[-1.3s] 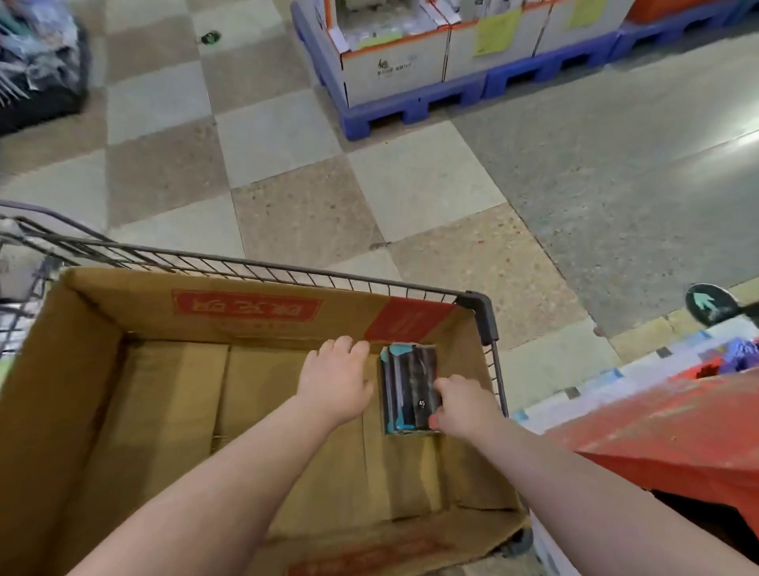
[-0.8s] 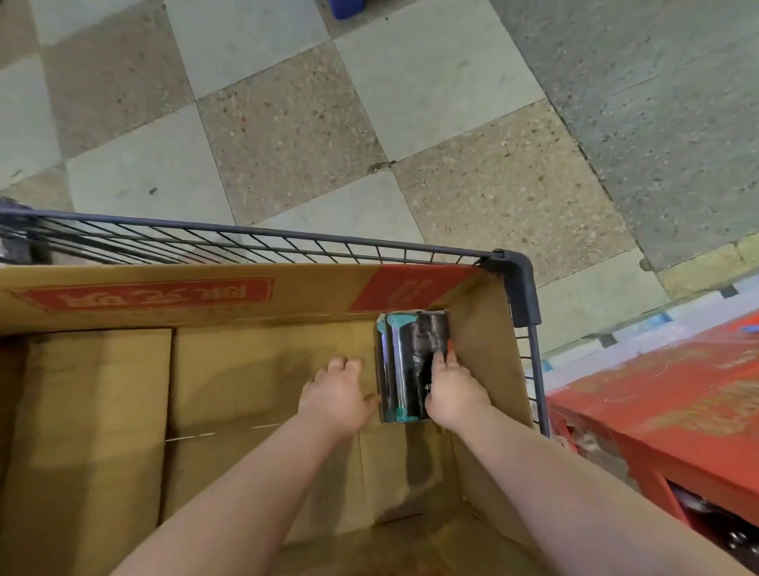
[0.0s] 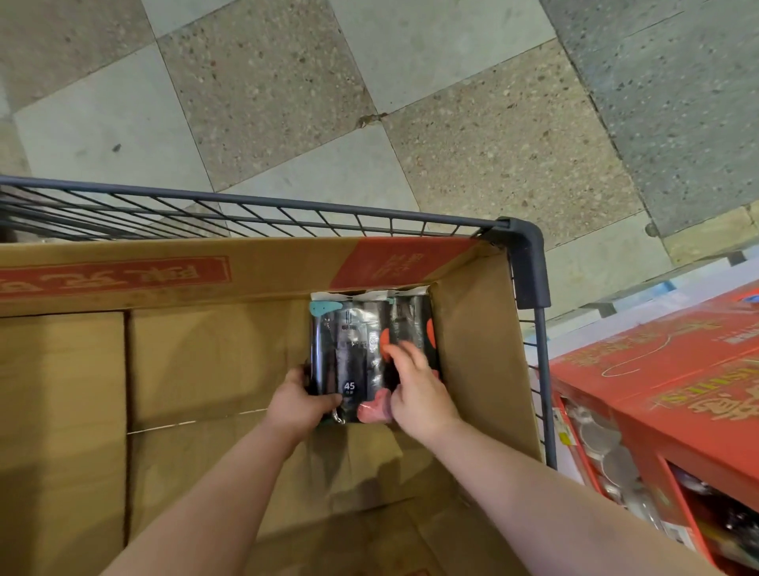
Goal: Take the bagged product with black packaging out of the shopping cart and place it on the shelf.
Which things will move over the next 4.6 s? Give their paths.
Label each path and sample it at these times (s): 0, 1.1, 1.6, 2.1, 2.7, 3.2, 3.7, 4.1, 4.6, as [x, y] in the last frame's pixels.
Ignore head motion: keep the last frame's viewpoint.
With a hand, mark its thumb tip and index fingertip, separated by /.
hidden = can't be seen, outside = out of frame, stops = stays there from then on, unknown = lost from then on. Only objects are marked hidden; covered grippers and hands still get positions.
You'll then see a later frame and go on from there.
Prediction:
black bagged pack of rolls: [350, 356] [291, 396] [295, 538] hidden hidden hidden hidden hidden hidden
black bagged pack of rolls: [412, 335] [386, 392] outside hidden hidden hidden hidden hidden hidden
left hand: [340, 404]/[313, 376] [267, 417]/[255, 393] outside/[183, 535] unknown
right hand: [396, 387]/[384, 341] [401, 414]/[413, 383] outside unknown

